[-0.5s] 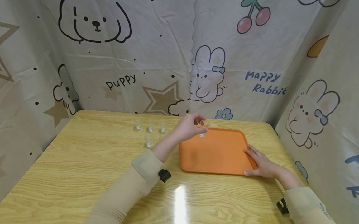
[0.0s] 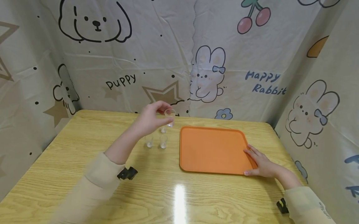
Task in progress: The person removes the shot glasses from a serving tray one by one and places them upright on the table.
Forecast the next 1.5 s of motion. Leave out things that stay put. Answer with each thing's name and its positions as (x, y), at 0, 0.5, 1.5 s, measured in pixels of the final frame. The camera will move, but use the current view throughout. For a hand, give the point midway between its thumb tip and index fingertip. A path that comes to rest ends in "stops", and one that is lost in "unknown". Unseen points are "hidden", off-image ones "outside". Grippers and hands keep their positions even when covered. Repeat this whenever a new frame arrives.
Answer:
clear shot glass: (170, 118) (139, 124) (134, 139)
left hand: (173, 114) (142, 120) (137, 135)

